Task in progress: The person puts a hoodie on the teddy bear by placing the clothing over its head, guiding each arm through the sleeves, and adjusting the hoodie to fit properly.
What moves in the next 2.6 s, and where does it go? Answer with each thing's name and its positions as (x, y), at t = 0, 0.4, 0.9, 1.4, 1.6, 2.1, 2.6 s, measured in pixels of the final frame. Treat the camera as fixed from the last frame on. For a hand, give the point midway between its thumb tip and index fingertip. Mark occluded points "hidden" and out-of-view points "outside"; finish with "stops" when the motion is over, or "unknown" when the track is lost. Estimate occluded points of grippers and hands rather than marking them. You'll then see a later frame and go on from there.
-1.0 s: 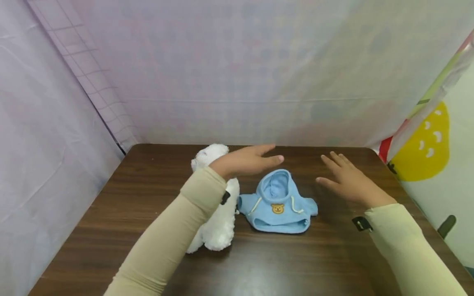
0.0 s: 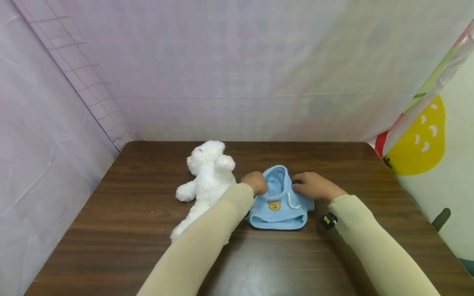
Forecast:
small light blue hoodie: (278, 201) (279, 201) (284, 192) (283, 190) (282, 193) (289, 180) (283, 162)
left hand: (267, 187) (270, 186) (269, 180) (269, 176) (268, 179) (273, 168) (266, 151)
right hand: (297, 183) (297, 186) (305, 175) (307, 175) (306, 179) (312, 163) (308, 149)

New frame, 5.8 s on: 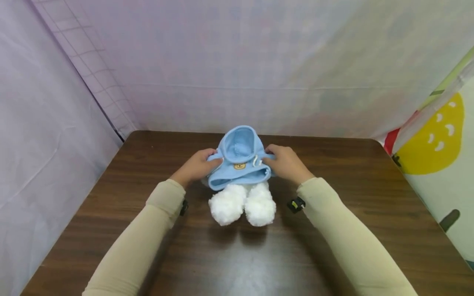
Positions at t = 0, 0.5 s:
white teddy bear: (242, 193) (258, 212)
small light blue hoodie: (240, 160) (254, 176)
left hand: (229, 160) (242, 172)
right hand: (268, 157) (284, 171)

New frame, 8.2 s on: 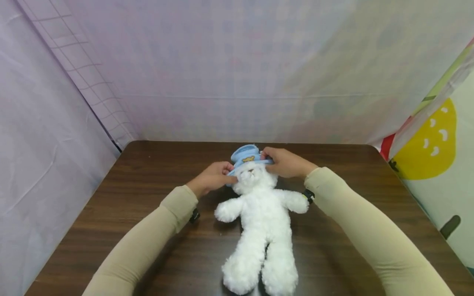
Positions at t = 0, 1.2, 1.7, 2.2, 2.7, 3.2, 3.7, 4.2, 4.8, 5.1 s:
white teddy bear: (263, 216) (260, 212) (254, 206) stops
small light blue hoodie: (247, 159) (253, 161) (251, 156) (249, 156) (254, 158) (251, 165) (252, 168) (252, 173) stops
left hand: (244, 177) (247, 185) (241, 179) (251, 182) (254, 184) (250, 190) stops
right hand: (270, 164) (275, 174) (274, 172) (268, 173) (269, 175) (269, 183) stops

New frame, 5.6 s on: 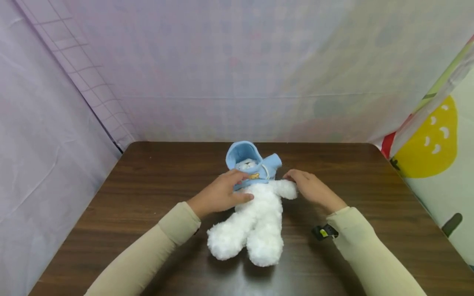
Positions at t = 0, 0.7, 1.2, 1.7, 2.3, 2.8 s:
white teddy bear: (258, 206) (263, 207) (271, 202) (253, 194) (258, 192) (254, 190)
small light blue hoodie: (253, 168) (252, 158) (250, 154) (242, 154) (247, 152) (251, 149)
left hand: (259, 186) (262, 186) (262, 186) (247, 167) (256, 177) (253, 174)
right hand: (291, 174) (278, 178) (272, 178) (269, 175) (272, 172) (266, 168)

